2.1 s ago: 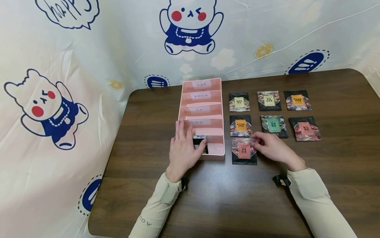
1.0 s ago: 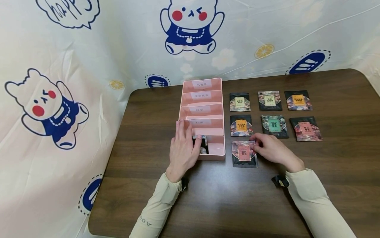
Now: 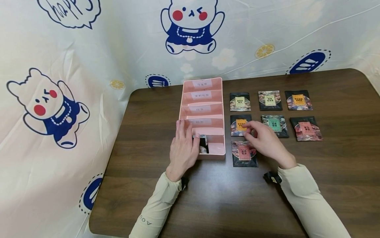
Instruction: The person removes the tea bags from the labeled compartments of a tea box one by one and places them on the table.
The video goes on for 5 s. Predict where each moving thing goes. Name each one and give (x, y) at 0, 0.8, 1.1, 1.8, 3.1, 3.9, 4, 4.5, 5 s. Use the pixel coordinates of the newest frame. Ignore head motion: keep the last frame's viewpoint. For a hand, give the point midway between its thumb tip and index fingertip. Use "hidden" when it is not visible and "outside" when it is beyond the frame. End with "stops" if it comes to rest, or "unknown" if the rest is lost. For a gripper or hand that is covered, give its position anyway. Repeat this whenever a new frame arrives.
white and black tea bag: (203, 144) (203, 144) (203, 144) (203, 145) (207, 145) (211, 142) (211, 140) (212, 136) (215, 130)
right hand: (238, 131) (205, 136) (199, 138) (197, 142) (208, 136) (212, 133) (213, 132) (216, 126) (220, 121)

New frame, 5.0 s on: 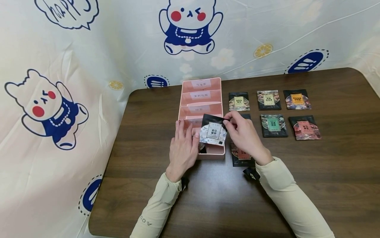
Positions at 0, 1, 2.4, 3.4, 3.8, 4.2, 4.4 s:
white and black tea bag: (214, 130) (233, 131) (261, 139) (274, 146) (276, 148) (281, 151) (283, 152)
right hand: (219, 121) (237, 120) (261, 125) (274, 133) (276, 135) (281, 138) (282, 139)

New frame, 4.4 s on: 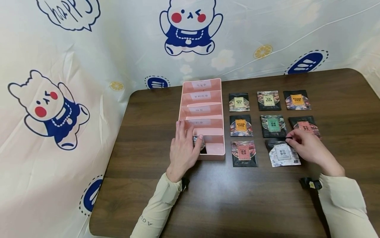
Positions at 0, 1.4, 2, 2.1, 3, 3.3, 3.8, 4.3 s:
right hand: (282, 139) (282, 146) (283, 144) (283, 143) (236, 132) (214, 136) (200, 141) (196, 141)

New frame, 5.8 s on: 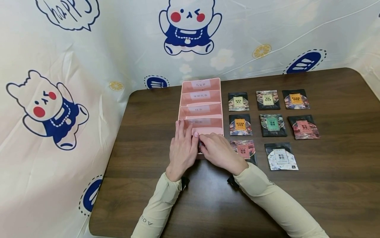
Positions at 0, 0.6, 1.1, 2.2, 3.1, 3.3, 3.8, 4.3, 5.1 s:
white and black tea bag: (201, 145) (201, 145) (204, 143) (212, 132) (232, 131) (238, 130) (257, 132) (284, 138) (311, 146)
right hand: (196, 145) (197, 145) (202, 140) (216, 123) (237, 120) (243, 119) (262, 119) (291, 125) (315, 132)

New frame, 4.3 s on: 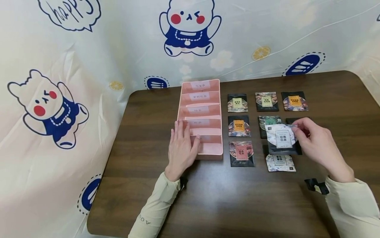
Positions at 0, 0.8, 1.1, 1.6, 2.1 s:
white and black tea bag: (283, 139) (309, 147) (314, 151) (316, 157) (316, 160)
right hand: (289, 127) (313, 134) (320, 139) (321, 146) (321, 150)

